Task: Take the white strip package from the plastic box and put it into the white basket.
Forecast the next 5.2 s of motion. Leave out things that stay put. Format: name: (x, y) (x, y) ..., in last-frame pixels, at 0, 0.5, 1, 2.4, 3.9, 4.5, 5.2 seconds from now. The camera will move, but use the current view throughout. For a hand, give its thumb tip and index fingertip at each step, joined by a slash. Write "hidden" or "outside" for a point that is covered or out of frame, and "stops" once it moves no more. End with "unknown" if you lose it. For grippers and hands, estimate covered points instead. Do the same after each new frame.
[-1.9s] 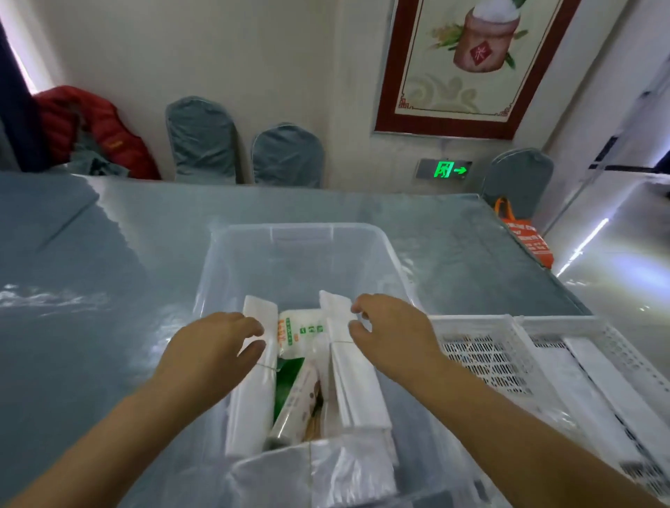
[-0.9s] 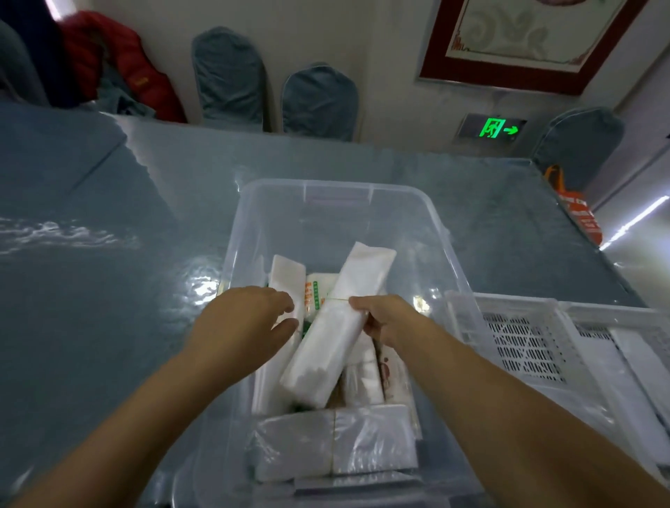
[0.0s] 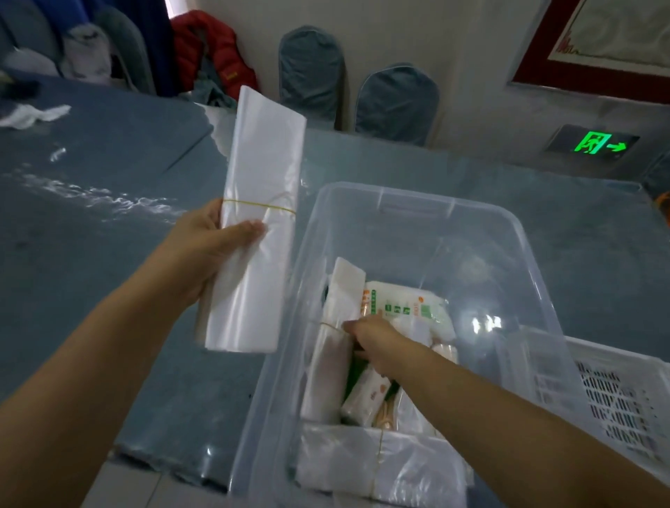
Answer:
white rubber-banded bag bundle: (256, 222) (242, 229) (385, 268) outside outside outside outside
white rubber-banded bag bundle: (333, 340) (338, 343) (433, 294) hidden hidden hidden hidden
left hand: (262, 226)/(264, 214) (251, 229)/(256, 219) (400, 257)/(399, 247) outside outside outside outside
right hand: (340, 326)/(347, 325) (330, 329)/(340, 325) (422, 265)/(416, 255) outside outside outside outside

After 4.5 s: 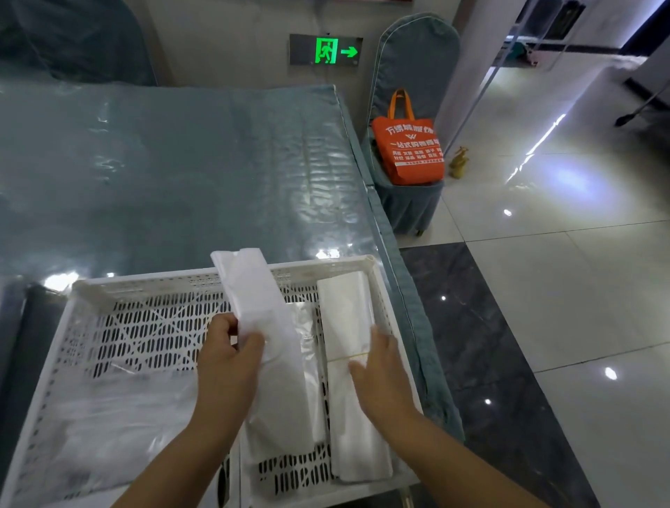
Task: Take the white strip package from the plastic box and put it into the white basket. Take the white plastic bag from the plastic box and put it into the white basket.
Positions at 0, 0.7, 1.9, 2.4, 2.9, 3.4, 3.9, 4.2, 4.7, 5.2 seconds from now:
white rubber-banded bag bundle: (350, 367) (357, 321) hidden hidden hidden hidden hidden hidden hidden hidden
flat folded white bag: (268, 351) (282, 366) (375, 361) (370, 348) stops
left hand: (256, 333)/(254, 328) (273, 342)/(272, 335) (378, 363)/(366, 325) (268, 403)/(263, 391) outside outside outside outside outside outside
right hand: (350, 360)/(362, 327) (338, 385)/(330, 337) (395, 348)/(387, 334) (341, 382)/(326, 377) outside outside outside outside outside outside

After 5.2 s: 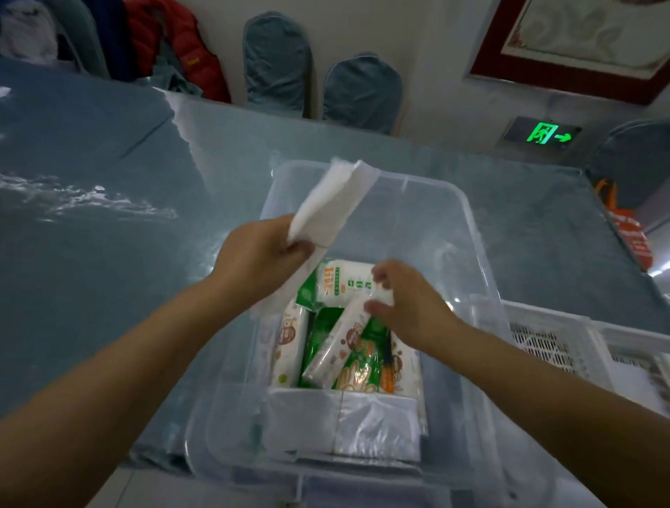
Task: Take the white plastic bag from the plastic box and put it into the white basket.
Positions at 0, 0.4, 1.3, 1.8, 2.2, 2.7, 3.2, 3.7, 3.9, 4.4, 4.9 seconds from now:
narrow translucent bag bundle: (317, 230) (305, 231) (353, 238) (548, 262) hidden hidden hidden hidden hidden hidden hidden
wide clear rubber-banded bag bundle: (341, 424) (342, 426) (415, 259) (572, 308) outside outside outside outside outside outside (645, 427)
folded shiny clear bag: (657, 426) (657, 426) (657, 426) (657, 426) (657, 426) (657, 426) (657, 426) (662, 445) (662, 446) outside (665, 395)
left hand: (308, 242)/(305, 235) (308, 244)/(303, 240) (375, 243)/(382, 241) (542, 287)/(557, 295) outside outside outside/(669, 406) (666, 423)/outside (668, 422)/outside (643, 369)/outside (647, 368)/(658, 385)
right hand: (365, 300)/(370, 273) (347, 416)/(340, 389) (437, 272)/(430, 267) (608, 309)/(627, 291) outside outside outside outside outside outside (669, 424)/(668, 423)

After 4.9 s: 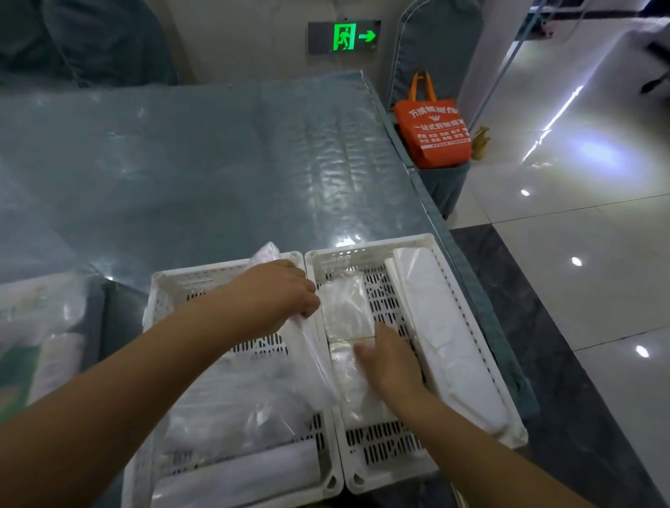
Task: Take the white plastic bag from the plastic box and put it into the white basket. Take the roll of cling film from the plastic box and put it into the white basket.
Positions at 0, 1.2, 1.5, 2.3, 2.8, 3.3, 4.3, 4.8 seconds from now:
folded shiny clear bag: (298, 330) (353, 358) (355, 357) (338, 369) stops
left hand: (288, 303)/(306, 316) (353, 310)/(383, 307) (352, 303)/(384, 298) outside outside outside outside outside
right hand: (357, 343)/(359, 340) (375, 368)/(383, 336) (376, 365)/(381, 334) (164, 296)/(158, 275) outside outside outside outside

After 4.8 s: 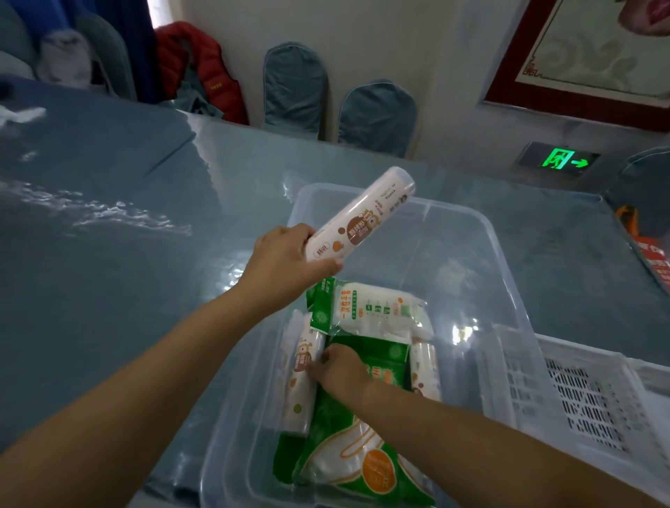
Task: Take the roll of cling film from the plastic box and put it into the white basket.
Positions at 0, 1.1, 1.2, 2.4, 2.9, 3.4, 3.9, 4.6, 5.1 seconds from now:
printed cling film roll: (359, 218) (482, 232) (550, 245) (636, 445) (656, 499) outside outside (637, 464) (646, 483)
printed cling film roll: (304, 375) (545, 333) (606, 339) outside outside stops
loose crumpled clear plastic bags: (581, 482) (581, 482) (581, 482) (581, 482) (563, 443) (531, 438) (533, 443) (568, 369) (562, 391)
left hand: (342, 263)/(323, 245) (432, 267)/(423, 261) (490, 276)/(481, 270) (629, 480)/(583, 434) (605, 493)/(598, 448) (593, 505)/(601, 462) outside/(608, 487) (585, 446)/(572, 416) (592, 467)/(578, 433)
right hand: (304, 364)/(310, 371) (523, 313)/(514, 312) (577, 314)/(564, 315) outside (624, 444)/(610, 430) (593, 479)/(591, 463) (604, 479)/(614, 478) (640, 387)/(646, 393) (631, 406)/(641, 410)

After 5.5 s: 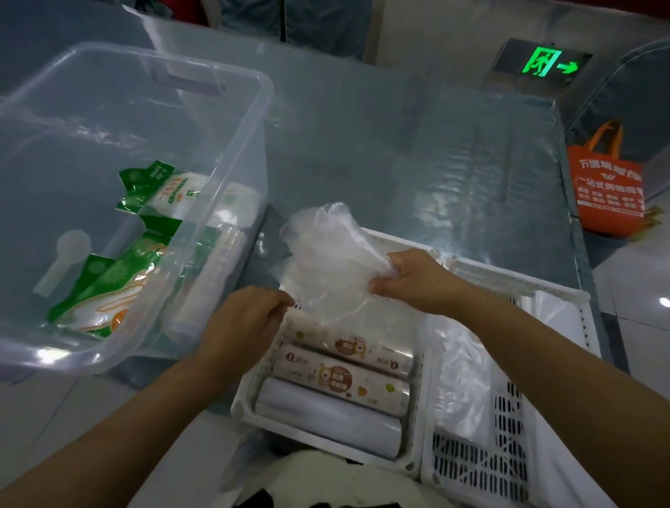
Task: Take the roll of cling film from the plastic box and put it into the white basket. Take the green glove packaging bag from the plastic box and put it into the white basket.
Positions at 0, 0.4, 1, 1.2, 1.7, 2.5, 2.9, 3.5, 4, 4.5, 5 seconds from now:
loose crumpled clear plastic bags: (340, 278) (331, 380) (337, 385) (345, 359) (345, 359) (345, 359) (345, 359) (345, 359) (345, 359) hidden hidden
green disposable glove packet: (120, 285) (120, 285) (120, 285) (120, 285) (120, 285) (107, 269) outside outside outside outside outside
green glove packet with white back: (188, 196) (188, 196) (188, 196) (188, 196) (188, 196) (188, 196) (188, 196) (188, 196) (185, 195) (117, 135) (63, 18)
left hand: (282, 304)/(292, 305) (268, 309)/(283, 306) (299, 322)/(307, 289) (286, 288)/(301, 258) outside outside/(11, 127) (16, 154)/(26, 91) outside (29, 36)/(26, 19) (8, 20)/outside outside
right hand: (366, 285)/(371, 288) (347, 376)/(364, 376) (344, 369)/(345, 319) (339, 320)/(336, 289) (101, 144)/(101, 143) (136, 200)/(141, 200) (12, 72)/outside (142, 83)/(141, 82) (178, 214)/(189, 184) (133, 136)/(127, 129) outside

